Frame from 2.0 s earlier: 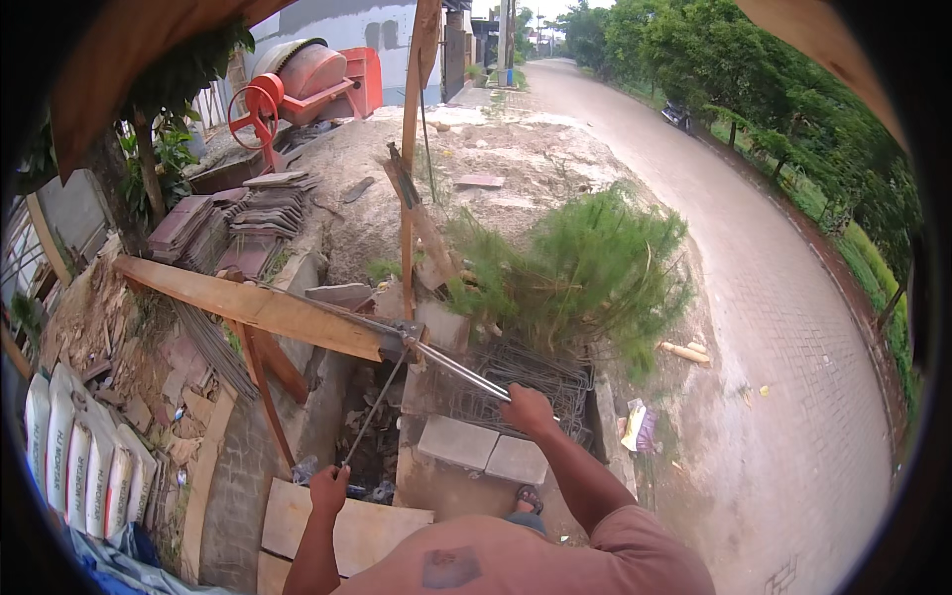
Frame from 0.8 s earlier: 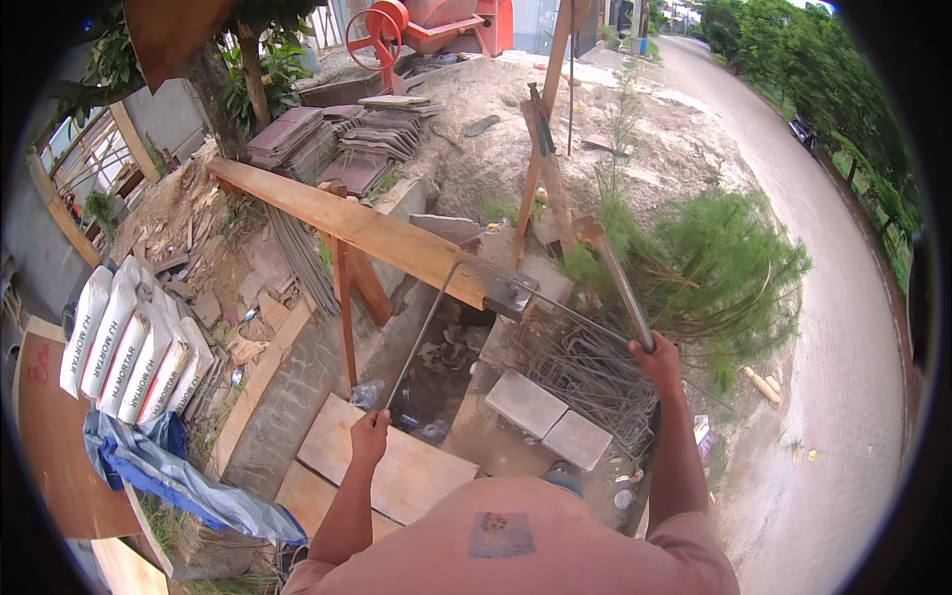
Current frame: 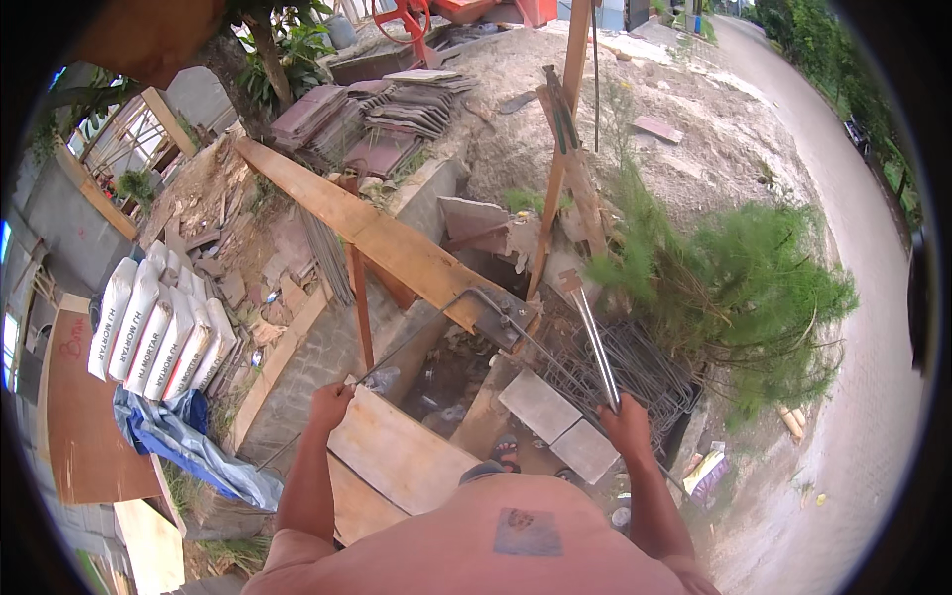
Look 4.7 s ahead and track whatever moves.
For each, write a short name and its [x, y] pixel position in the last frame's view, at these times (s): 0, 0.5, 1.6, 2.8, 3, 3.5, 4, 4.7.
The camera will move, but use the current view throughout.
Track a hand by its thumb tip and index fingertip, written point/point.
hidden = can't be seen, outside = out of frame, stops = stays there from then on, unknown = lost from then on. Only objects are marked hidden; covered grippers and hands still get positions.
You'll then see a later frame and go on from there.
metal rebar bending lever: [597, 345] [606, 356] [611, 369] [629, 334] [618, 316] [621, 309] [595, 298] [606, 301]
left hand: [352, 386]/[346, 394] [363, 376]/[356, 387] [376, 367]/[366, 380] [376, 366]/[364, 381] [375, 369]/[363, 384] [377, 368]/[365, 383] [369, 358]/[364, 368] [371, 362]/[365, 375]
right hand: [600, 407]/[614, 409] [610, 417]/[622, 420] [609, 424]/[622, 426] [666, 318]/[666, 315] [649, 286]/[649, 285] [649, 288]/[648, 285] [630, 284]/[625, 279] [634, 284]/[634, 280]

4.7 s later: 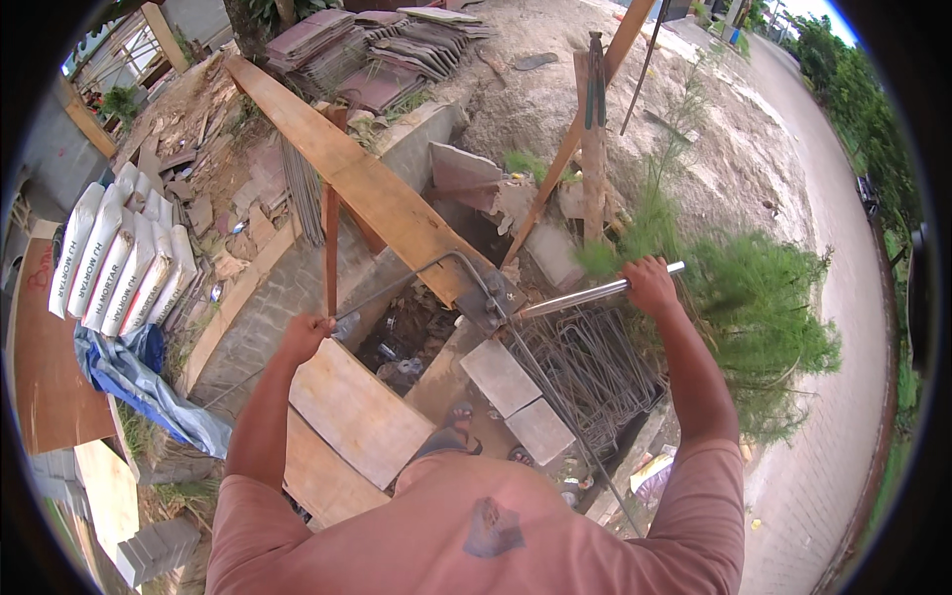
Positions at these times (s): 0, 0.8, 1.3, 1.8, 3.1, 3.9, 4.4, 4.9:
metal rebar bending lever: [595, 293] [594, 298] [595, 291] [577, 271] [558, 371] [549, 392] [567, 386] [571, 378]
left hand: [333, 321]/[325, 333] [331, 324]/[323, 337] [329, 324]/[317, 315] [601, 481]/[609, 490] [344, 453]/[334, 461] [333, 418]/[324, 420] [336, 418]/[333, 424] [322, 343]/[318, 348]
right hand: [628, 282]/[629, 279] [632, 288]/[629, 281] [644, 284]/[647, 280] [626, 267]/[630, 261] [590, 424]/[605, 422] [567, 449]/[585, 465] [576, 459]/[591, 477] [582, 449]/[598, 465]

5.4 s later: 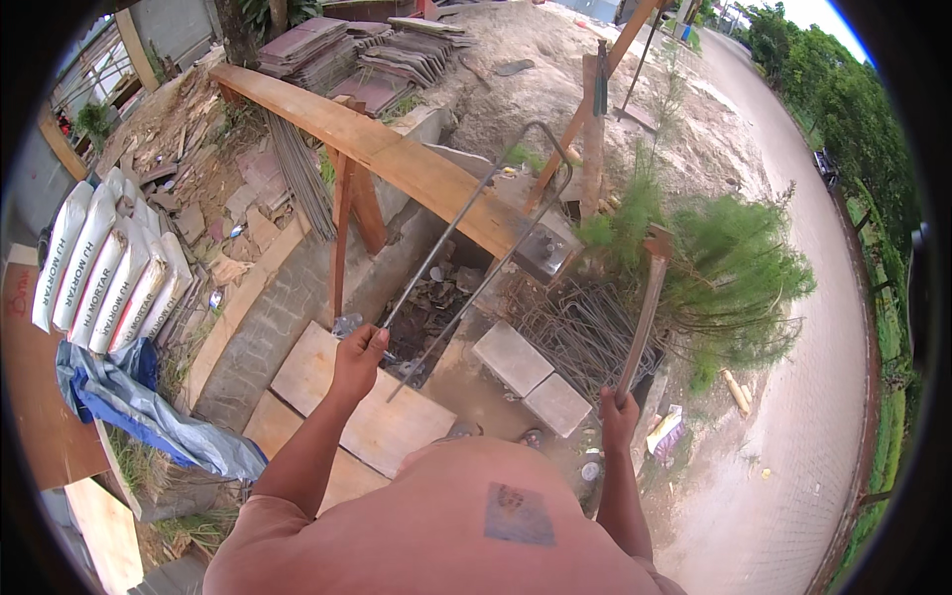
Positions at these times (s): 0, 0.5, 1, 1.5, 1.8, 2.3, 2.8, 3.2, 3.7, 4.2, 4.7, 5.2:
steel rebar rod: [543, 128] [529, 69] outside outside outside [263, 322] outside [456, 47] [439, 103] [418, 166] [414, 161] [404, 148]
metal rebar bending lever: [646, 318] [579, 289] [650, 359] [648, 354] [675, 324] [624, 327] [709, 233] [698, 269] [652, 277] [627, 274] [609, 285] [584, 255]
left hand: [387, 330]/[384, 350] [519, 252]/[527, 272] [490, 120]/[493, 104] outside outside [331, 308]/[306, 234] outside/[348, 39] [380, 120]/[417, 119] [478, 246]/[501, 257] [419, 234]/[432, 240] [424, 223]/[412, 219] [420, 167]/[396, 150]
right hand: [604, 388]/[604, 401] [518, 350]/[515, 343] [567, 372]/[564, 380] [570, 383]/[569, 388] [604, 333]/[607, 330] [556, 312]/[558, 305] [640, 232]/[636, 239] [650, 287]/[648, 307] [623, 309]/[622, 329] [620, 321]/[628, 338] [601, 316]/[608, 334] [575, 286]/[584, 305]

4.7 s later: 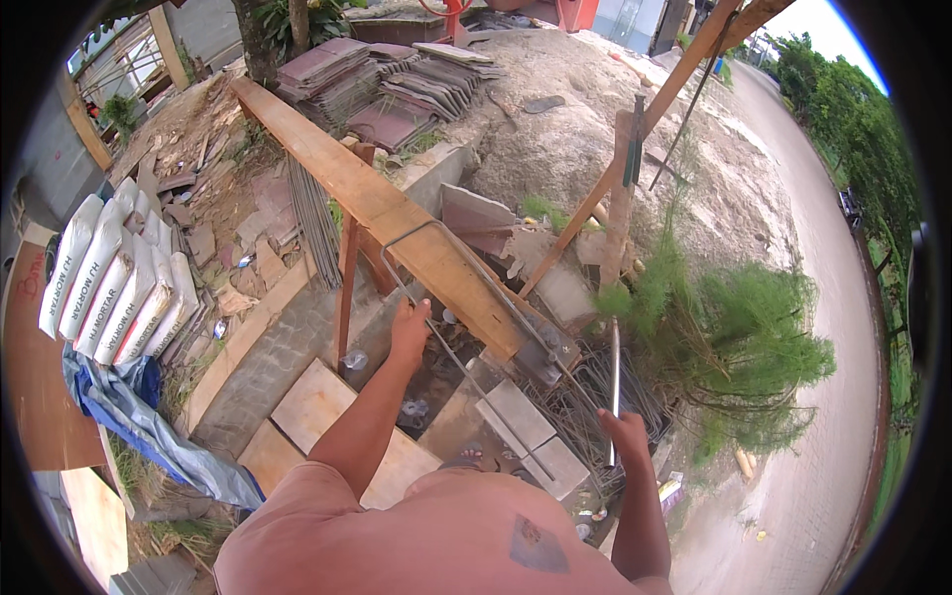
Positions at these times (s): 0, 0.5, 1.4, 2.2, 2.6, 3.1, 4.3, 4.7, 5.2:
steel rebar rod: [415, 231] [409, 205] [403, 201] [401, 201] [400, 200] [395, 194] [404, 197] stops
metal rebar bending lever: [616, 379] [592, 346] [627, 406] [643, 361] [639, 364] [631, 364] [573, 452] [592, 452] [526, 385]
left hand: [422, 301]/[411, 291] [425, 229]/[402, 206] [408, 225]/[385, 202] unknown
right hand: [603, 412]/[608, 430] [579, 381]/[586, 400] [660, 440]/[670, 441] [672, 330]/[681, 328] [669, 333]/[677, 332] [687, 327]/[689, 326] [583, 516]/[595, 526] [612, 510]/[626, 521] [523, 457]/[529, 456]

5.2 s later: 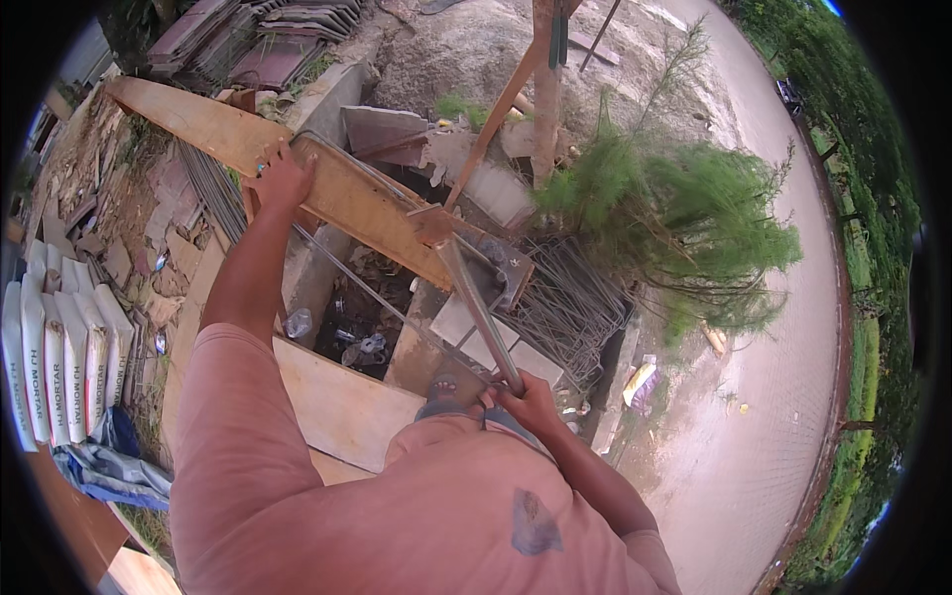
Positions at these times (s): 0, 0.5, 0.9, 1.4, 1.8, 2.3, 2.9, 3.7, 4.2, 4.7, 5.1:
steel rebar rod: [297, 137] [280, 148] [289, 144] [288, 145] [285, 145] [278, 148] [292, 140] [290, 136] [294, 138] [302, 136] [292, 140]
metal rebar bending lever: [476, 308] [516, 328] [570, 343] [574, 336] [547, 354] [395, 332] [455, 266] [548, 213] [547, 222] [582, 264] [602, 308]
left hand: [307, 158]/[275, 144] [286, 174]/[259, 161] [290, 172]/[259, 160] [290, 173]/[258, 159] [288, 173]/[256, 161] [253, 162]/[234, 155] [272, 133]/[272, 141] [274, 146]/[264, 147] [285, 155]/[276, 154] [301, 164]/[278, 148] [306, 164]/[279, 146]
right hand: [493, 389]/[500, 385] [552, 392]/[569, 396] [608, 400]/[628, 408] [639, 370]/[642, 367] [554, 404]/[562, 405] [463, 372]/[469, 367] [505, 352]/[516, 353] [533, 303]/[539, 317] [535, 311]/[540, 326] [571, 333]/[578, 338] [638, 295]/[651, 298]

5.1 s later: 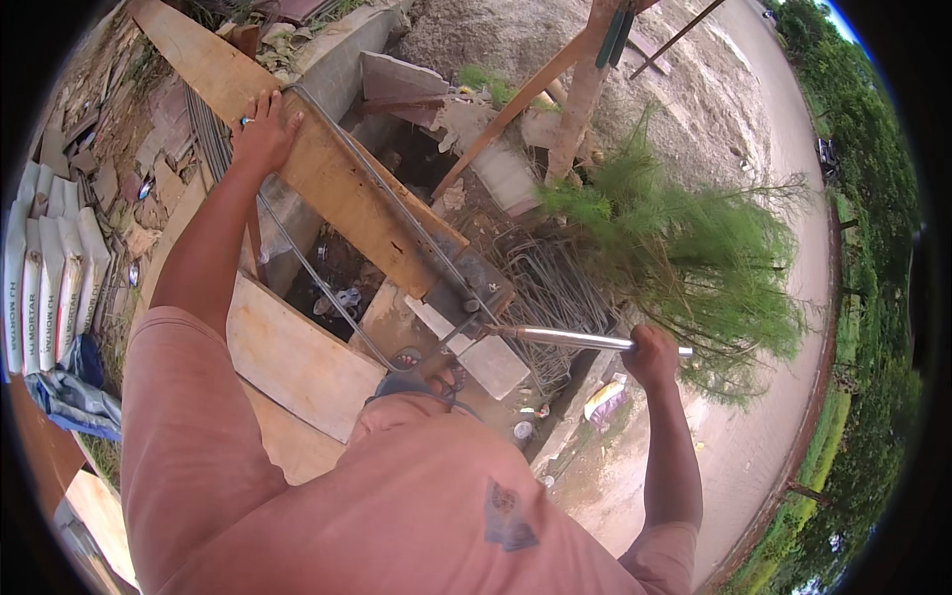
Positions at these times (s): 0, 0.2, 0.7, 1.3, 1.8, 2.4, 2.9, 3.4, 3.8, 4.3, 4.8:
metal rebar bending lever: [583, 341] [593, 312] [591, 291] [590, 285] [581, 285] [573, 292] [516, 369] [527, 404] [500, 395] [496, 405] [530, 392]
right hand: [625, 337]/[637, 345] [633, 292]/[649, 299] [620, 256]/[641, 261] [618, 255]/[638, 257] [647, 235]/[661, 240] [638, 298]/[639, 295] [533, 445]/[542, 453] [542, 454]/[563, 465] [517, 461]/[536, 475] [499, 461]/[517, 486] [531, 445]/[544, 458]

